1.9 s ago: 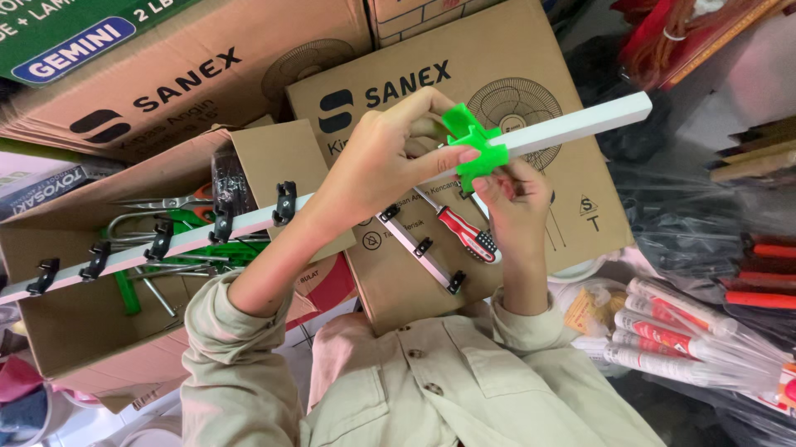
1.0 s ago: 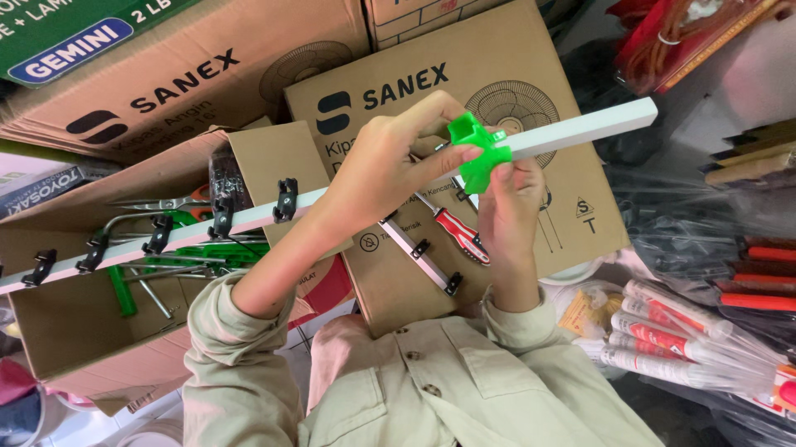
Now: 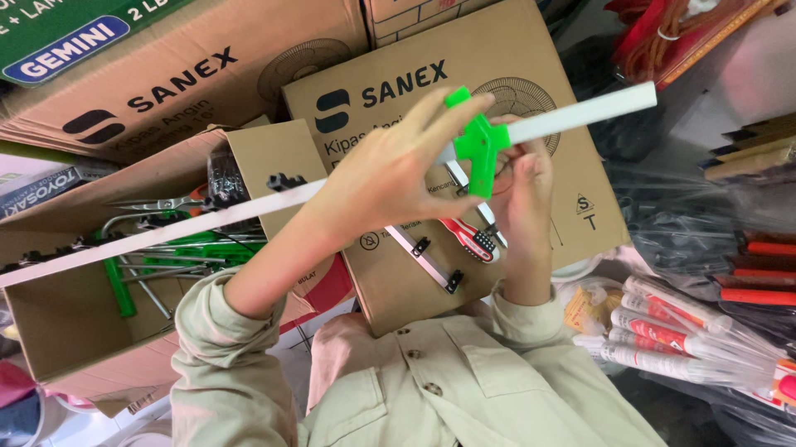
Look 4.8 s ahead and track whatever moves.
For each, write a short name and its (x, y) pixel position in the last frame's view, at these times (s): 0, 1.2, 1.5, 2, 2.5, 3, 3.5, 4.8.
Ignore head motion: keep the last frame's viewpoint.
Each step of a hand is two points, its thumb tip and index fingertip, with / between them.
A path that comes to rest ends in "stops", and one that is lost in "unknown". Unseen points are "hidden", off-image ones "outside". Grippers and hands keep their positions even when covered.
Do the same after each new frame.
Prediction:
long aluminium boom with green connector and black clips: (305, 194) (317, 168) (321, 170) (323, 159) (328, 158) (325, 160) (324, 168) (328, 168)
short aluminium bar with black clips: (415, 252) (490, 238) (491, 219) (488, 220) (484, 222) (488, 225) (480, 223) (492, 206)
left hand: (474, 205)/(484, 92) (481, 173)/(487, 46) (472, 147)/(502, 36) (467, 124)/(493, 25) (470, 125)/(488, 36) (467, 125)/(487, 32) (464, 130)/(489, 37) (468, 130)/(506, 33)
right hand: (528, 173)/(502, 134) (498, 252)/(487, 228) (482, 228)/(495, 210) (479, 227)/(483, 195) (475, 230)/(478, 199) (480, 238)/(478, 206) (472, 232)/(471, 211) (490, 202)/(482, 198)

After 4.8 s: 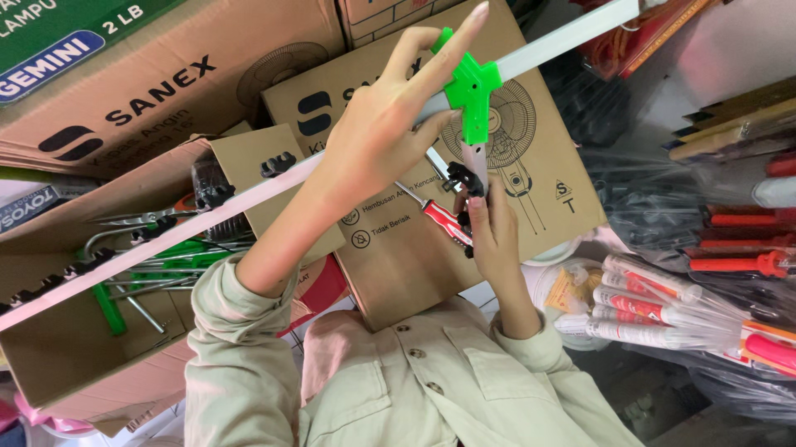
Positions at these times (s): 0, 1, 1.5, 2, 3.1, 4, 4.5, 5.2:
long aluminium boom with green connector and black clips: (307, 168) (313, 172) (304, 181) (303, 183) (308, 182) (321, 180) stops
short aluminium bar with black clips: (476, 196) (471, 239) (472, 208) (471, 214) (482, 228) stops
left hand: (446, 122)/(473, 21) (479, 159)/(476, 33) (475, 160)/(468, 43) (477, 163)/(472, 46) (477, 168)/(473, 57) (474, 165)/(490, 78) (477, 170)/(495, 89) (470, 163)/(489, 87)
right hand: (475, 193)/(467, 190) (462, 209)/(465, 206) (475, 213)/(474, 168) (480, 207)/(495, 145) (483, 194)/(487, 153) (481, 173)/(484, 145) (488, 172)/(481, 149) (484, 163)/(470, 141)

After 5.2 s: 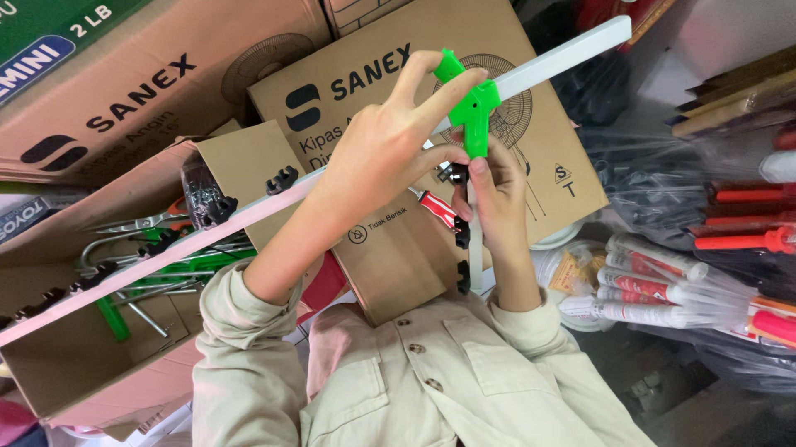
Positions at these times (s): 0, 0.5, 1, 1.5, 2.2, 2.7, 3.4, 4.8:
long aluminium boom with green connector and black clips: (308, 184) (311, 184) (300, 193) (299, 189) (295, 196) (296, 193) (290, 185) (289, 184)
short aluminium bar with black clips: (476, 226) (475, 225) (475, 225) (470, 214) (468, 216) (469, 208) (461, 203) (412, 119)
short aluminium bar with black clips: (434, 163) (434, 163) (434, 163) (434, 163) (434, 163) (434, 163) (448, 175) (630, 158)
left hand: (462, 157)/(477, 77) (469, 157)/(485, 79) (474, 125)/(434, 12) (469, 120)/(453, 65) (471, 99)/(447, 83) (477, 95)/(454, 76) (463, 87)/(440, 69) (464, 133)/(470, 57)
right hand: (477, 155)/(462, 133) (480, 152)/(460, 140) (482, 154)/(464, 148) (483, 137)/(459, 135) (504, 141)/(463, 127) (480, 135)/(465, 121) (468, 199)/(475, 181) (551, 189)/(563, 181)

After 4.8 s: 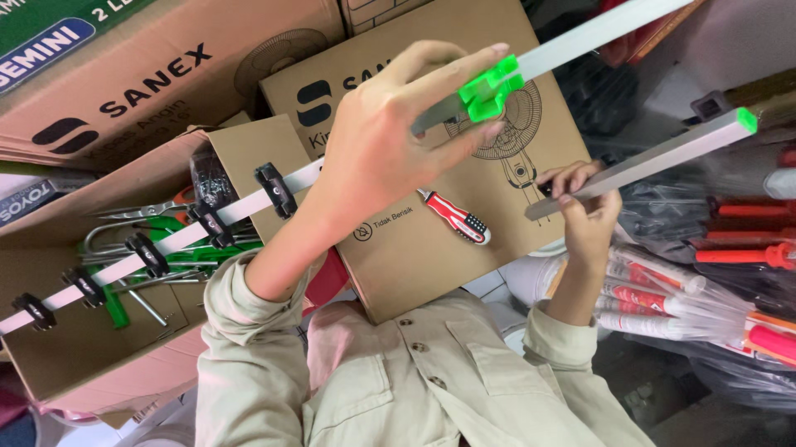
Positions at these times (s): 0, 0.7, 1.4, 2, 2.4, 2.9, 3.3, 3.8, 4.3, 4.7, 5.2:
long aluminium boom with green connector and black clips: (305, 178) (330, 187) (323, 204) (333, 181) (336, 162) (338, 150) (335, 153) (323, 157) (328, 156) stops
short aluminium bar with black clips: (429, 118) (403, 36) (418, 33) (419, 21) (421, 4) (425, 1) outside outside outside outside outside
short aluminium bar with black clips: (641, 165) (589, 123) (641, 115) (615, 137) (515, 178) (494, 214) (541, 214) (508, 232) (479, 212) (452, 203) (471, 206)
left hand: (479, 134)/(490, 60) (468, 161)/(512, 129) (457, 166)/(432, 117) (481, 118)/(476, 130) (484, 94)/(479, 101) (481, 70)/(466, 83) (477, 79)/(463, 88) stops
right hand: (558, 194)/(570, 186) (551, 151)/(536, 90) (552, 128)/(553, 102) (560, 145)/(538, 129) (493, 205)/(497, 188) (492, 245)/(475, 201) (532, 218)/(551, 202) (521, 288)/(512, 249) (483, 230)/(474, 230) (447, 214)/(482, 159) (485, 192)/(454, 166)

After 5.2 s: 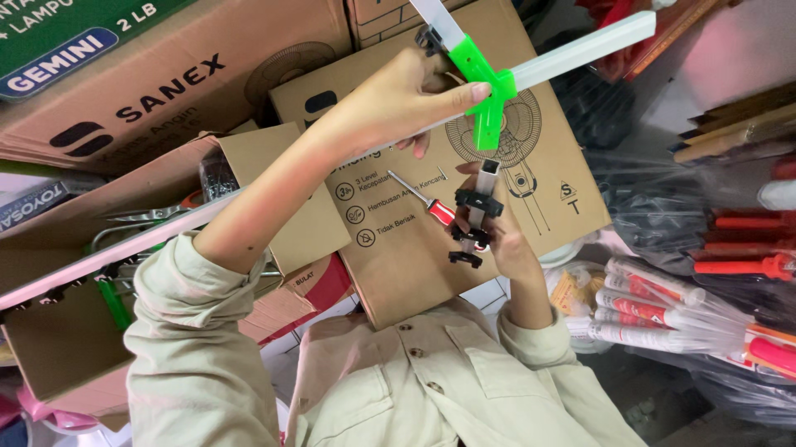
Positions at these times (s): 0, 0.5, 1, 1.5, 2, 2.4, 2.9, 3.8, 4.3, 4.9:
long aluminium boom with green connector and black clips: (342, 160) (332, 166) (335, 166) (338, 169) (342, 170) (342, 173) (337, 172) (343, 179) stops
short aluminium bar with black clips: (430, 7) (415, 9) (414, 11) (419, 15) (420, 21) (422, 23) (414, 21) (413, 30) stops
short aluminium bar with black clips: (478, 211) (470, 213) (474, 214) (476, 222) (478, 228) (490, 237) (486, 241) (497, 248) (492, 246) (485, 242)
left hand: (484, 95)/(473, 95) (482, 116)/(480, 124) (484, 118)/(477, 132) (490, 127)/(488, 127) (493, 135)/(501, 120) (489, 136)/(491, 131) (479, 176)/(481, 115) (473, 179)/(495, 131) (472, 178)/(496, 130) (468, 182)/(475, 144)
right hand: (490, 198)/(459, 173) (477, 190)/(469, 169) (482, 176)/(480, 146) (485, 182)/(482, 145) (482, 175)/(475, 154) (487, 178)/(479, 155) (480, 168)/(473, 146) (487, 190)/(480, 159) (485, 187)/(479, 160) (486, 177)/(479, 154)

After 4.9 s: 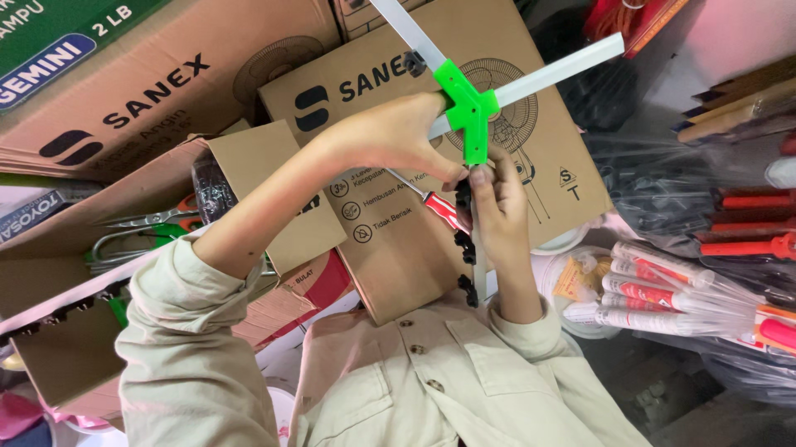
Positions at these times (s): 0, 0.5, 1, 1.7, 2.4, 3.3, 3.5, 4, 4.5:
long aluminium boom with green connector and black clips: (330, 179) (327, 182) (333, 181) (336, 185) (337, 188) (335, 191) (337, 189) (322, 189) (312, 197)
short aluminium bar with black clips: (399, 20) (402, 23) (409, 25) (418, 29) (418, 32) (422, 33) (422, 31) (413, 35) (417, 38)
left hand: (458, 176)/(465, 136) (473, 147)/(468, 132) (477, 150)/(465, 126) (490, 150)/(481, 138) (492, 152)/(485, 148) (492, 154)/(487, 141) (488, 155)/(484, 142) (480, 156)/(490, 124) (475, 127)/(480, 132)
right hand: (478, 169)/(471, 145) (477, 161)/(472, 148) (477, 165)/(477, 143) (487, 175)/(491, 148) (499, 161)/(489, 163) (500, 164)/(489, 164) (498, 163)/(486, 156) (477, 183)/(458, 173) (488, 154)/(486, 152)

